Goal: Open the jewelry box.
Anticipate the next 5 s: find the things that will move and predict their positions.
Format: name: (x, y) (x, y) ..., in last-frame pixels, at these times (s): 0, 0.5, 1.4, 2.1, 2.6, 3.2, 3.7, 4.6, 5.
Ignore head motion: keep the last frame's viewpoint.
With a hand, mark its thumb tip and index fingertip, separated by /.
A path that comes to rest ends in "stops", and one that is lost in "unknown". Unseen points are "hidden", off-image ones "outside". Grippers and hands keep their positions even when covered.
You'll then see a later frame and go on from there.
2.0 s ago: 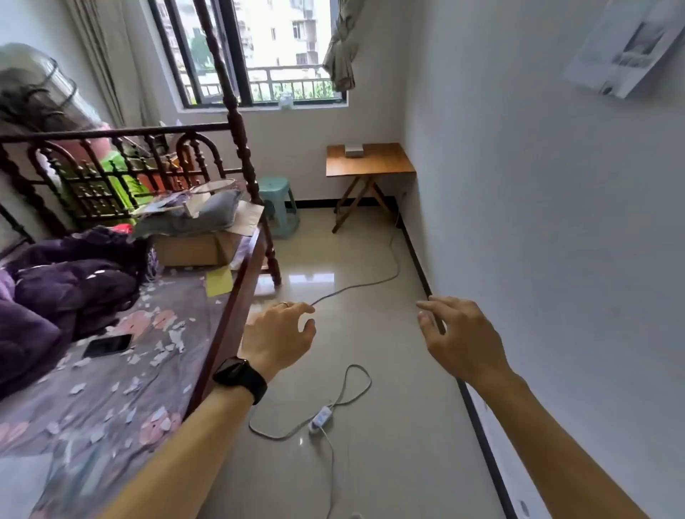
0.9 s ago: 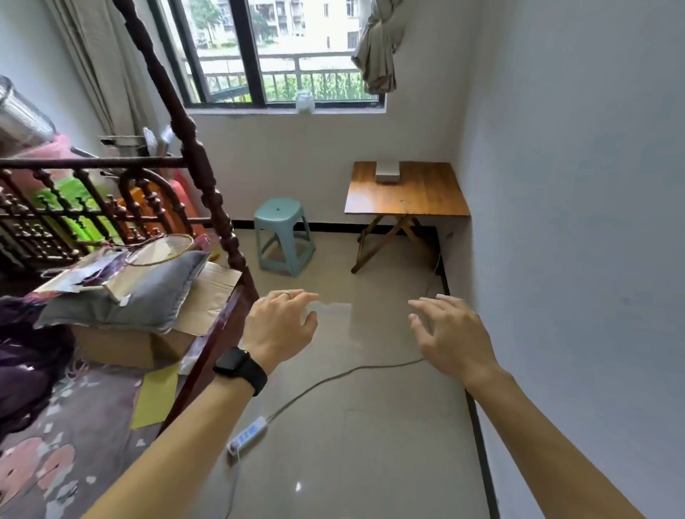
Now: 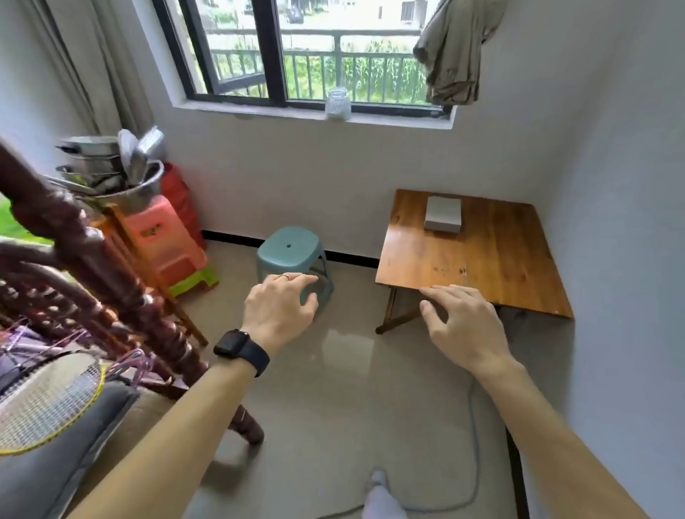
gray jewelry box: (443, 214) (443, 214) (443, 214) (443, 214) (443, 214) (441, 214) (409, 219) stops
left hand: (314, 294)/(316, 276) (309, 212)/(308, 207) (371, 160)/(376, 162) (430, 175)/(434, 180) (441, 196)/(446, 201) (439, 206)/(448, 206) (405, 211)/(417, 211) (391, 221)/(404, 217) (394, 216)/(404, 214)
right hand: (425, 304)/(422, 292) (375, 201)/(373, 197) (398, 161)/(399, 162) (438, 179)/(442, 184) (436, 207)/(440, 210) (433, 217)/(444, 219) (399, 224)/(412, 227) (393, 223)/(405, 229) (393, 222)/(405, 228)

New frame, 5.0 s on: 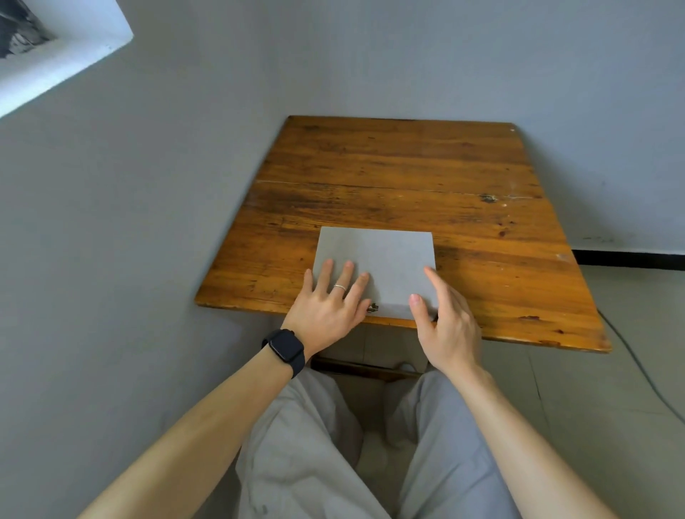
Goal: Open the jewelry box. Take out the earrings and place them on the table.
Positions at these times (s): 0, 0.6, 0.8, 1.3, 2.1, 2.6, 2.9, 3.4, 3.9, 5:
gray jewelry box: (376, 271) (383, 261) (402, 243) (404, 242) (406, 225) (405, 215) stops
turquoise feather earring: hidden hidden hidden hidden (376, 192) (376, 192) (376, 192) (376, 192) (358, 189) (371, 202)
turquoise feather earring: hidden hidden hidden hidden (385, 194) (385, 194) (385, 194) (385, 194) (368, 188) (375, 195)
left hand: (365, 299)/(357, 271) (361, 293)/(354, 257) (380, 274)/(377, 237) (380, 270)/(372, 234) (370, 166)/(356, 152) (367, 135)/(365, 121) (358, 153)/(352, 118) (382, 263)/(348, 230) (384, 265)/(343, 228) (358, 209)/(357, 199)
right hand: (417, 295)/(428, 269) (411, 296)/(436, 258) (429, 277)/(456, 245) (436, 273)/(458, 248) (451, 265)/(463, 244) (449, 268)/(463, 245) (447, 268)/(462, 244) (435, 258)/(448, 233) (370, 153)/(381, 157) (394, 164)/(390, 159)

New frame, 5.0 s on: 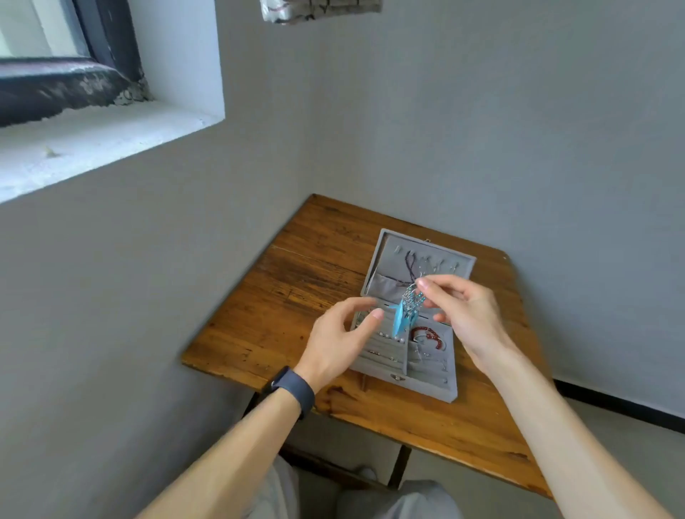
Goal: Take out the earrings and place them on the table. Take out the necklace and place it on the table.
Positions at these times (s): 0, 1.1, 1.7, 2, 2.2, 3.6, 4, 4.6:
turquoise feather earring: (401, 315) (306, 407) (221, 409) (237, 375) (246, 355) (267, 353) (286, 366) (286, 366)
turquoise feather earring: (409, 311) (328, 390) (271, 402) (275, 377) (281, 368) (278, 369) (290, 361) (290, 361)
left hand: (380, 311)/(376, 298) (301, 345)/(307, 336) (245, 360)/(254, 359) (269, 334)/(276, 330) (275, 324)/(281, 319) (265, 345)/(275, 329) (320, 323)/(328, 302) (389, 248)/(384, 217)
right hand: (422, 281)/(419, 276) (332, 352)/(329, 350) (268, 364)/(268, 367) (284, 337)/(281, 339) (289, 326)/(286, 329) (284, 354)/(285, 333) (373, 324)/(375, 304) (414, 260)/(419, 260)

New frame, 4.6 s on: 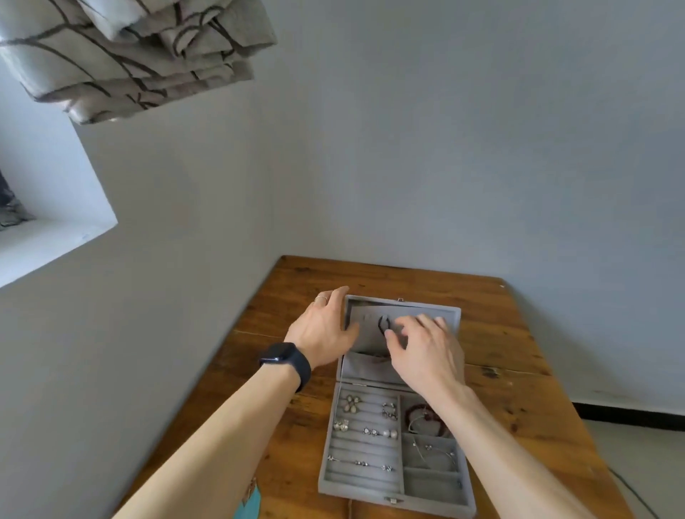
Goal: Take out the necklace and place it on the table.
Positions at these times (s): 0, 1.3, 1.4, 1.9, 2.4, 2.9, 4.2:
dark red cord necklace: (384, 330) (396, 306) (389, 333) (389, 378) (359, 409) (276, 479) outside
left hand: (356, 319)/(345, 282) (398, 299)/(390, 269) (407, 302)/(388, 268) (414, 312)/(398, 341) (366, 377)/(370, 394) (301, 394)/(308, 410) (320, 438)/(320, 457)
right hand: (389, 329)/(396, 326) (390, 232)/(390, 239) (393, 236)/(393, 243) (441, 314)/(426, 321) (365, 446)/(361, 450) (398, 441)/(391, 445) outside

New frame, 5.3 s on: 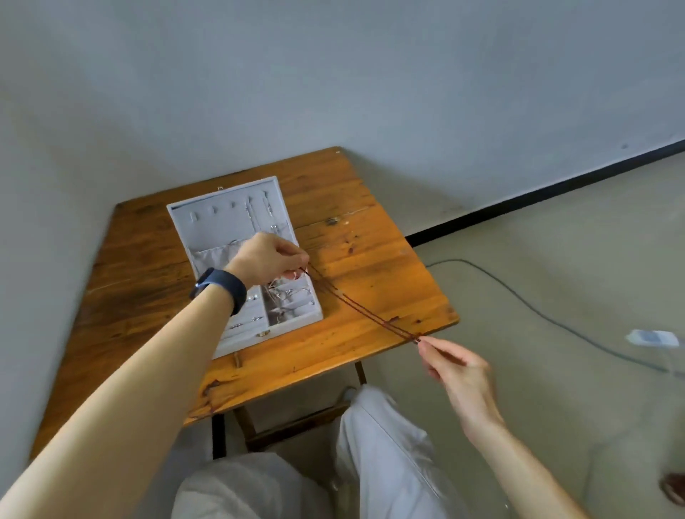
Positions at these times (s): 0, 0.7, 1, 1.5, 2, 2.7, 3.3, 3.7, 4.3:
dark red cord necklace: (362, 307) (363, 293) stops
silver pendant necklace: (236, 256) (236, 256) (236, 256) (236, 256) (236, 256) (235, 252) (191, 243) (146, 197) (250, 277)
left hand: (309, 257)/(306, 259) (347, 236)/(343, 238) (349, 234)/(346, 235) (321, 258)/(324, 249) (213, 304)/(216, 283) (201, 260)/(187, 247) (167, 255)/(163, 236) (161, 259)/(121, 244) (195, 285)/(210, 296)
right hand: (421, 345)/(421, 338) (384, 340)/(389, 342) (387, 338)/(395, 341) (395, 353)/(395, 342) (284, 300)/(277, 286) (216, 261)/(233, 265) (186, 233)/(194, 247) (140, 173)/(142, 188) (263, 270)/(273, 299)

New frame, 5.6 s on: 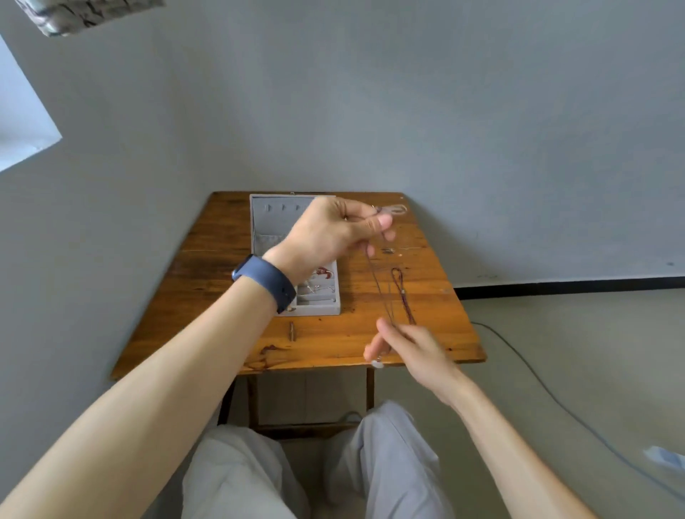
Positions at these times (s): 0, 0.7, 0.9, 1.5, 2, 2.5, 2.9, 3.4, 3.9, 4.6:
silver pendant necklace: (380, 280) (378, 324) (398, 298) (418, 294) (419, 301) (408, 265) (408, 265) (408, 265) hidden hidden
thin silver chain: (330, 222) (330, 222) (330, 222) (330, 222) (330, 222) (330, 222) (330, 222) (330, 222) (322, 204) (310, 178)
left hand: (388, 220)/(385, 236) (340, 250)/(335, 262) (378, 232)/(369, 238) (414, 242)/(404, 241) (414, 248)/(405, 248) (396, 275)/(396, 266) (339, 292)/(340, 274) (284, 240)/(287, 221) (284, 215)/(281, 189) (279, 214)/(281, 189)
right hand: (379, 324)/(367, 354) (429, 392)/(417, 402) (443, 376)/(442, 365) (439, 350)/(443, 352) (443, 344)/(445, 347) (435, 325)/(434, 314) (380, 286)/(376, 275) (326, 231)/(325, 221) (316, 222)/(309, 212) (312, 163)/(311, 164)

